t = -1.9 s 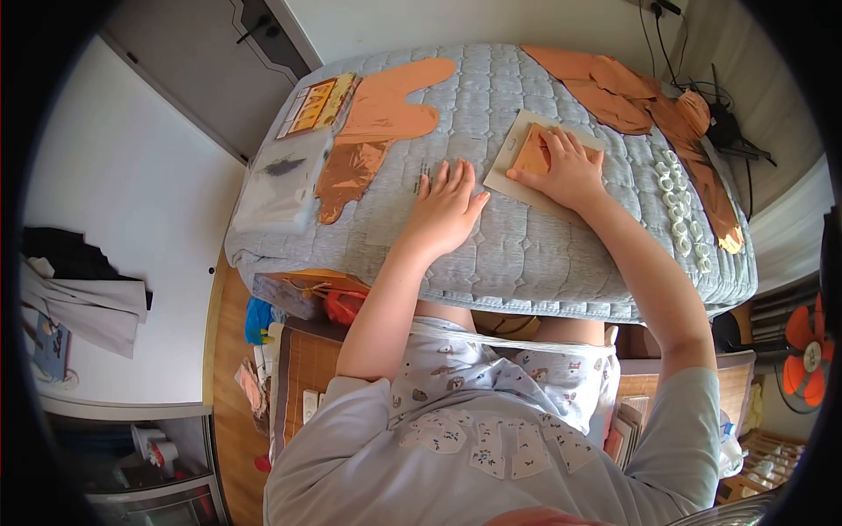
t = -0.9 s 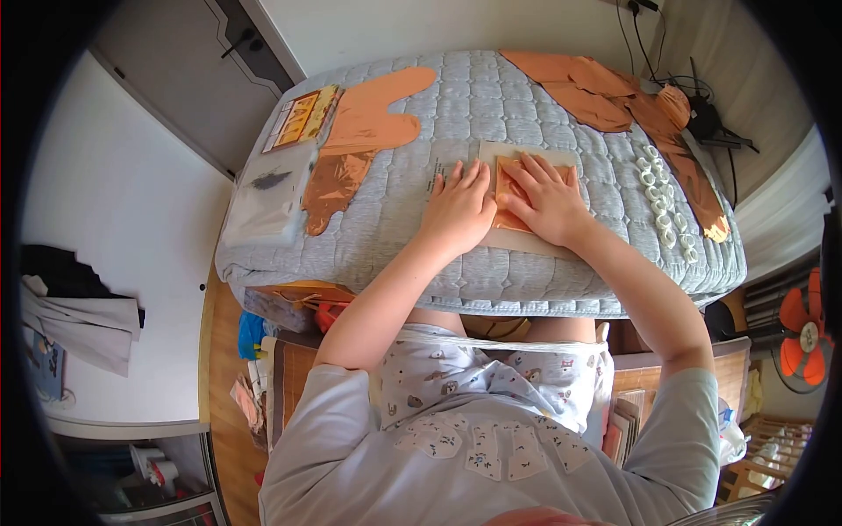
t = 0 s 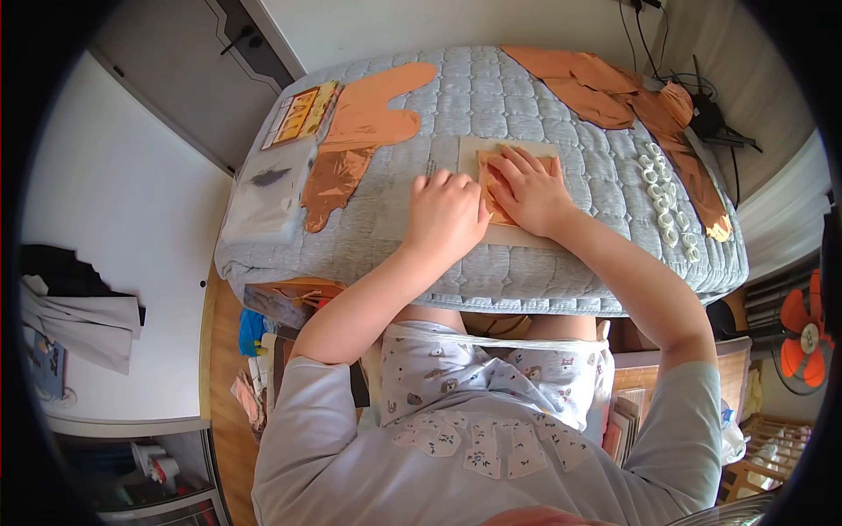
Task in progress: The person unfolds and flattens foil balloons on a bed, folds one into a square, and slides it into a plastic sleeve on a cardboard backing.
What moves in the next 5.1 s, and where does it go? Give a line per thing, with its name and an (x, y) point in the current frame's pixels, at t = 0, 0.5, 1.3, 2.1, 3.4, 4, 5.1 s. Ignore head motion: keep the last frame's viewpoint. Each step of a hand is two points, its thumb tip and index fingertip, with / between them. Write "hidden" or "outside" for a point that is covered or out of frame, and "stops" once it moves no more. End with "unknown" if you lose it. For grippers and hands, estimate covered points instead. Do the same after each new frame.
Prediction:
folded copper foil balloon with cardboard backing: (512, 189) (509, 190) (478, 194) (454, 192) (479, 203) stops
clear plastic sleeve: (437, 195) (443, 193) (459, 194) (453, 191) (480, 206) stops
left hand: (477, 209)/(470, 196) (490, 195)/(481, 187) (482, 214)/(480, 168) (480, 203)/(471, 158) (460, 412)/(475, 421) (399, 493)/(409, 495) (373, 251)/(393, 196)
right hand: (497, 189)/(497, 159) (497, 190)/(498, 157) (493, 175)/(499, 133) (495, 214)/(497, 188) (565, 263)/(559, 254) (566, 271)/(563, 263) (722, 176)/(723, 177)

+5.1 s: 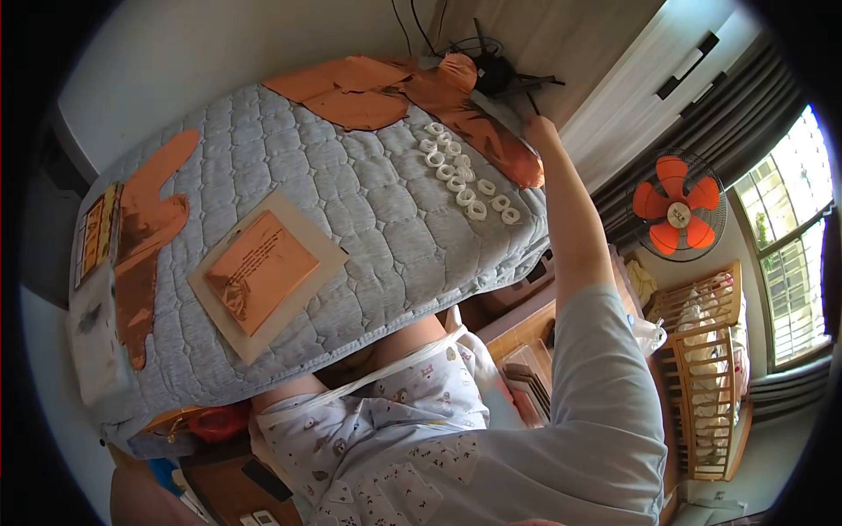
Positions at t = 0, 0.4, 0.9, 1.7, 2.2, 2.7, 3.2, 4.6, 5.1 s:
folded copper foil balloon with cardboard backing: (262, 272) (262, 272) (270, 273) (266, 275) (266, 273) (284, 241) (281, 243) (299, 315) (297, 313)
clear plastic sleeve: (264, 275) (264, 275) (272, 275) (267, 277) (268, 275) (281, 247) (282, 246) (299, 314) (298, 315)
thin white straw: hidden (504, 94) (348, 275) (319, 278) hidden hidden hidden (348, 291) (347, 294)
left hand: (150, 428)/(122, 387) (140, 428)/(119, 364) (275, 281)/(271, 234) (278, 285)/(275, 237) (283, 285)/(276, 238) (301, 254)/(299, 208) unknown
right hand: (523, 123)/(524, 124) (511, 105)/(511, 102) (371, 277)/(367, 270) (337, 275)/(336, 267) (316, 313)/(325, 262) (303, 308)/(295, 295) (304, 319)/(301, 312) (386, 353)/(380, 328) (391, 345)/(389, 338)

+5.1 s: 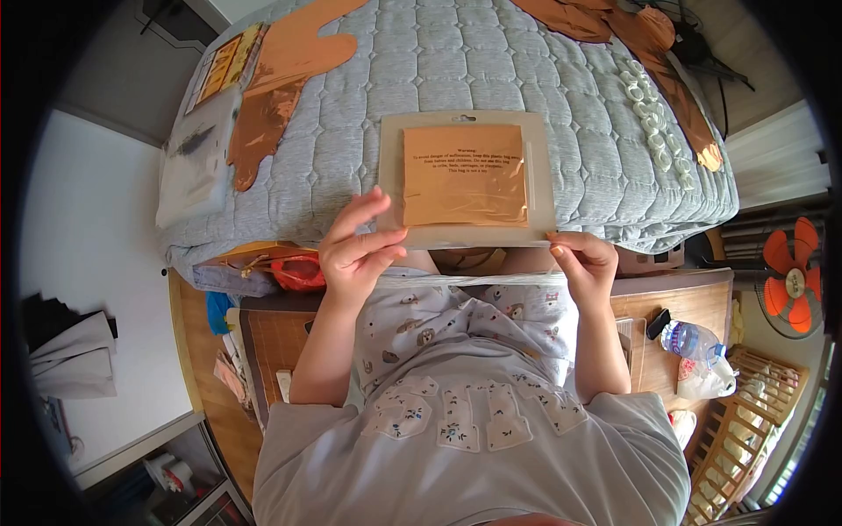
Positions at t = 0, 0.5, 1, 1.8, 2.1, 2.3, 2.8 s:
folded copper foil balloon with cardboard backing: (464, 176) (467, 169) (465, 169) (466, 171) (469, 173) (474, 175) (477, 188)
left hand: (411, 256)/(405, 235) (397, 242)/(397, 220) (394, 238)/(392, 219) (387, 227)/(392, 205) (382, 224)/(389, 199) (382, 222)/(389, 198) (349, 270)/(397, 228)
right hand: (549, 249)/(550, 241) (550, 236)/(551, 237) (549, 230)/(555, 238) (555, 225)/(563, 230) (550, 233)/(547, 227) (549, 237)/(546, 232) (555, 248)/(553, 245)

